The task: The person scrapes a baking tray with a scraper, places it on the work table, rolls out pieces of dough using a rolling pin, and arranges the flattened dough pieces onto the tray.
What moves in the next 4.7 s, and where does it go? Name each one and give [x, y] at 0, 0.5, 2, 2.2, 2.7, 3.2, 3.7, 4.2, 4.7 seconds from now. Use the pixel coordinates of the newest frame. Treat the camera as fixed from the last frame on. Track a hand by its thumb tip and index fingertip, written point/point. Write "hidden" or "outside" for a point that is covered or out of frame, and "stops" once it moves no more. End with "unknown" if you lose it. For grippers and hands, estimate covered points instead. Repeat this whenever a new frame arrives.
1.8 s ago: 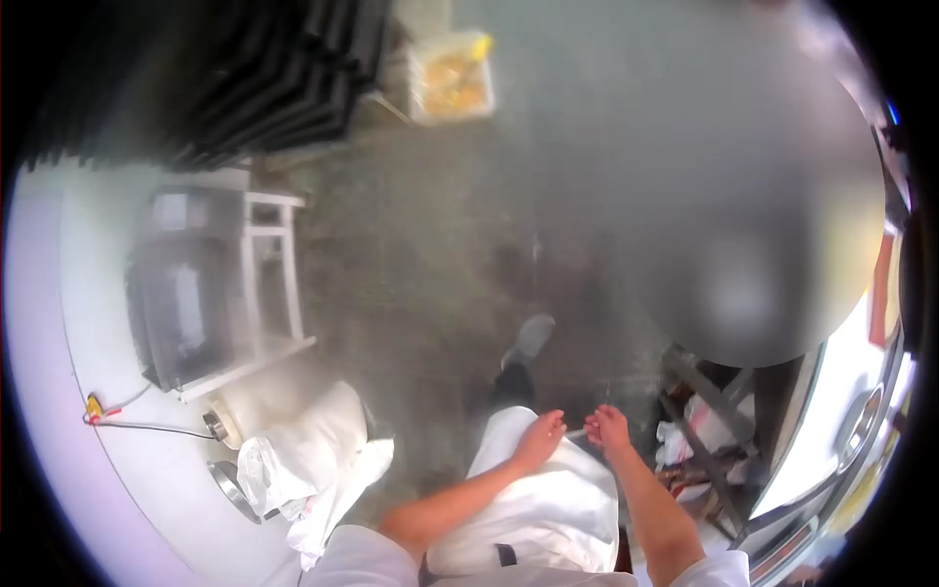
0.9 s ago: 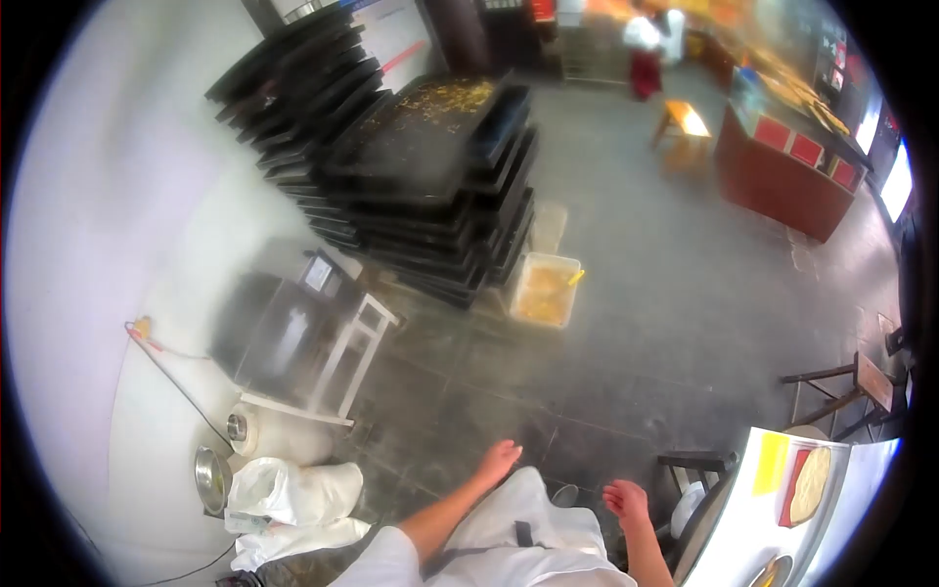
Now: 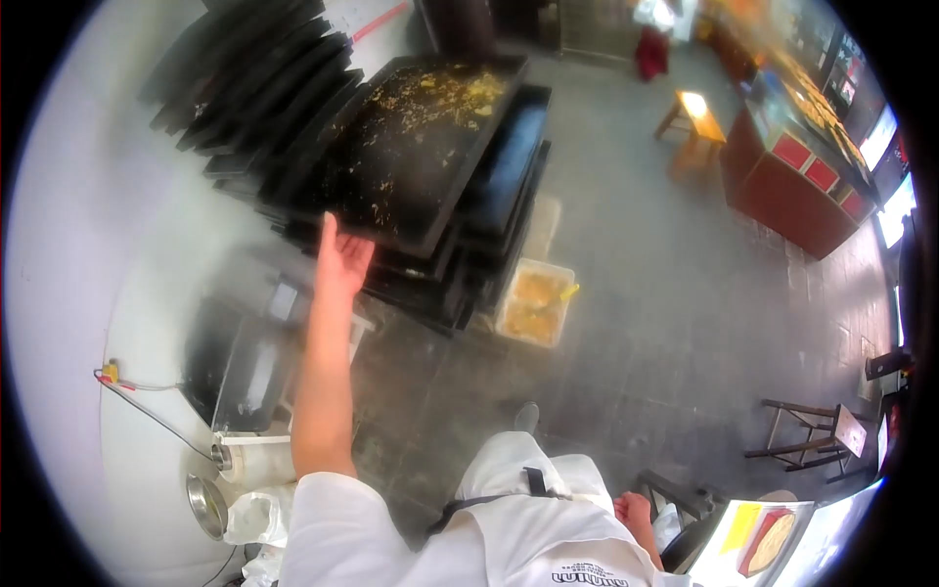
black baking tray: [414, 144] [420, 144] [665, 280] [715, 295] [704, 347] [705, 371] [706, 372] [705, 347] [642, 296]
yellow plastic slotted scraper: [741, 527] [741, 527] [741, 527] [741, 527] [741, 527] [741, 527] [736, 510] [693, 382] [648, 250]
left hand: [328, 214]/[352, 224] [348, 206]/[359, 206] [797, 289]/[754, 299] [807, 308]/[781, 308] [754, 311]/[747, 311] [757, 333]/[746, 339] [757, 349]/[747, 353] [745, 332]/[741, 335] [690, 273]/[684, 281]
right hand: [626, 495]/[623, 496] [642, 405]/[639, 411] [681, 88]/[645, 132] [689, 151]/[677, 196] [651, 260]/[624, 264] [769, 473]/[770, 506] [767, 482]/[770, 488] [707, 347]/[692, 368] [649, 220]/[637, 240]

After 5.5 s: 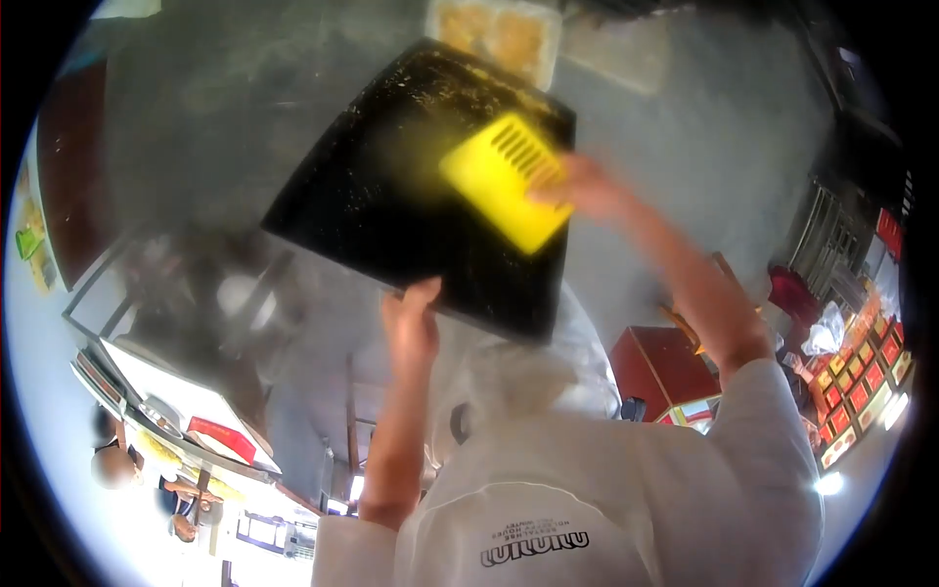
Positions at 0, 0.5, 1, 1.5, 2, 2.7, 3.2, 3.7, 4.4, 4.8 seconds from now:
black baking tray: [433, 183] [420, 190] [420, 198] [419, 190] [421, 191] [396, 195] [410, 199] [420, 203] [431, 201] [433, 193]
yellow plastic slotted scraper: [509, 181] [497, 184] [496, 162] [461, 242] [507, 108] [389, 148] [366, 147] [377, 177] [409, 119] [435, 80]
left hand: [432, 283]/[428, 267] [400, 277]/[395, 269] [407, 302]/[406, 295] [410, 293]/[411, 288] [406, 296]/[410, 285] [432, 296]/[425, 283] [444, 282]/[445, 280] [441, 303]/[437, 291] [451, 323]/[444, 314] [451, 305]/[438, 289]
right hand: [532, 200]/[526, 186] [516, 203]/[518, 193] [521, 183]/[519, 179] [501, 277]/[494, 262] [530, 122]/[529, 110] [400, 158]/[398, 149] [395, 172]/[391, 163] [416, 177]/[407, 167] [439, 136]/[437, 134] [463, 103]/[461, 100]

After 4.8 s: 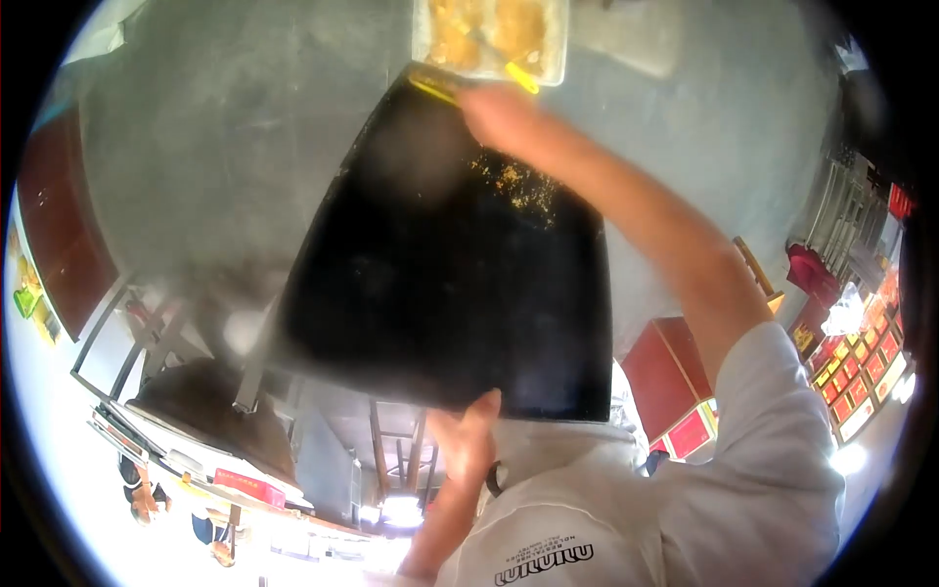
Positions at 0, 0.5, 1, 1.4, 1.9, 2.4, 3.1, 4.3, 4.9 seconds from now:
black baking tray: [455, 249] [451, 250] [442, 230] [429, 241] [415, 222] [449, 160] [458, 162] [484, 179] [474, 167]
yellow plastic slotted scraper: [436, 87] [489, 141] [501, 289] [497, 140] [504, 118] [496, 51] [494, 51] [453, 66] [469, 124]
left hand: [493, 394]/[473, 368] [472, 411]/[463, 383] [456, 371]/[447, 344] [434, 394]/[425, 362] [419, 390]/[410, 351] [501, 298]/[484, 285] [525, 288]/[514, 296] [566, 305]/[529, 287] [542, 270]/[535, 268]
right hand: [475, 116]/[471, 111] [519, 158]/[517, 158] [548, 291]/[544, 283] [530, 154]/[529, 149] [540, 131]/[537, 127] [533, 58]/[530, 57] [528, 60]/[526, 60] [481, 74]/[478, 74] [507, 126]/[499, 119]

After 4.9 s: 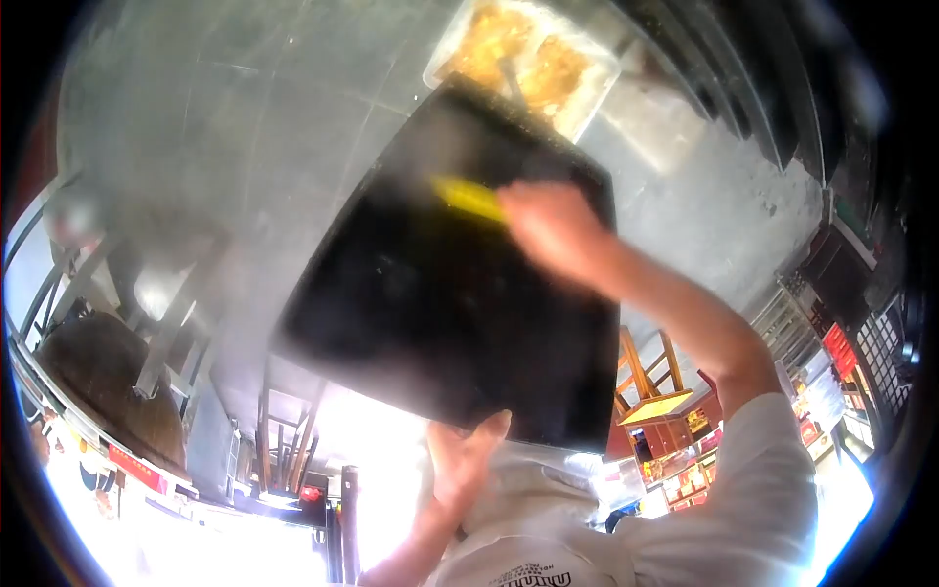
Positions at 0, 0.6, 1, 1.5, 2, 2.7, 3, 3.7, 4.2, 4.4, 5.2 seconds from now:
black baking tray: [462, 264] [463, 263] [452, 271] [451, 278] [451, 279] [460, 282] [431, 273] [436, 291] [436, 289] [445, 288] [438, 279]
yellow plastic slotted scraper: [472, 200] [434, 135] [429, 153] [405, 110] [376, 182] [357, 230] [444, 197] [397, 144] [434, 118] [442, 110] [478, 124]
left hand: [501, 414]/[493, 402] [504, 421]/[497, 406] [496, 418]/[489, 402] [483, 418]/[483, 404] [486, 440]/[477, 418] [493, 434]/[473, 407] [468, 423]/[451, 390] [477, 439]/[463, 424] [467, 453]/[450, 430] stops
right hand: [514, 220]/[508, 209] [477, 162]/[476, 162] [454, 171]/[446, 167] [428, 131]/[424, 114] [386, 195]/[383, 181] [367, 247]/[368, 242] [445, 203]/[442, 199] [438, 161]/[428, 150] [465, 137]/[461, 131] [473, 137]/[470, 129] [510, 149]/[508, 142]

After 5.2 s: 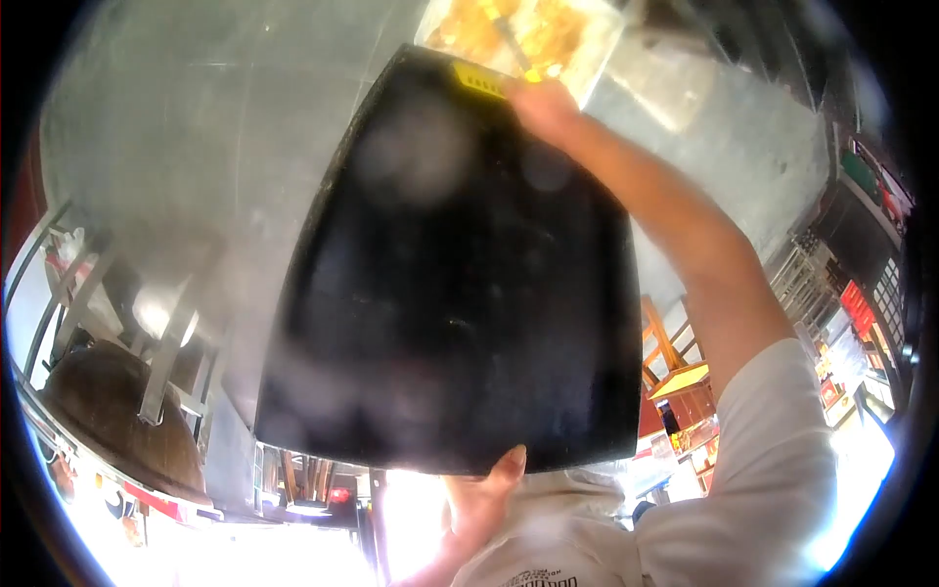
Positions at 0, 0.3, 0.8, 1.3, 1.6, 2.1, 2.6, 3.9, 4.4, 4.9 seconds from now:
black baking tray: [458, 257] [459, 240] [450, 235] [452, 213] [450, 219] [439, 228] [433, 229] [424, 273] [427, 270] [433, 250]
yellow plastic slotted scraper: [483, 81] [517, 122] [515, 90] [515, 110] [527, 52] [524, 94] [559, 64] [462, 167] [465, 126] [430, 67]
left hand: [518, 457]/[496, 433] [516, 426]/[491, 406] [492, 440]/[480, 435] [512, 432]/[493, 419] [519, 445]/[485, 424] [493, 447]/[466, 424] [505, 435]/[475, 425] [498, 445]/[473, 420] [503, 457]/[477, 428] [512, 459]/[489, 450]
right hand: [523, 105]/[520, 97] [559, 137]/[553, 129] [551, 102]/[546, 97] [556, 126]/[548, 121] [558, 72]/[554, 66] [554, 108]/[552, 103] [573, 82]/[575, 74] [480, 168]/[465, 159] [487, 138]/[479, 132] [467, 87]/[460, 77]

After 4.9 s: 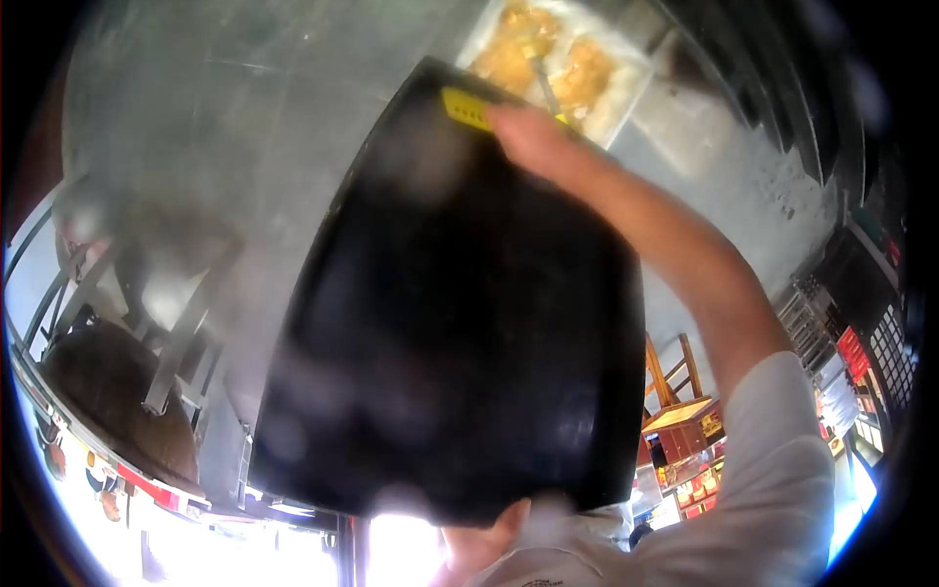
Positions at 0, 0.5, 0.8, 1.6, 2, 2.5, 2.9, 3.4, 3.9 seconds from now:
black baking tray: [462, 293] [474, 301] [471, 286] [486, 293] [475, 306] [412, 337] [335, 390] [275, 472] [287, 526]
yellow plastic slotted scraper: [469, 110] [459, 122] [459, 89] [584, 106] [548, 162] [627, 105] [647, 118] hidden hidden
left hand: [516, 482]/[495, 472] [534, 483]/[490, 449] [532, 485]/[480, 453] [514, 492]/[488, 465] [490, 512]/[467, 482] [417, 494]/[415, 469] [328, 505]/[343, 474] [281, 527]/[294, 513] [292, 564]/[304, 534]
right hand: [502, 134]/[496, 122] [495, 138]/[485, 131] [489, 111]/[484, 101] [605, 151]/[601, 139] [578, 177]/[571, 169] [635, 116]/[627, 107] [660, 137]/[647, 127] unknown

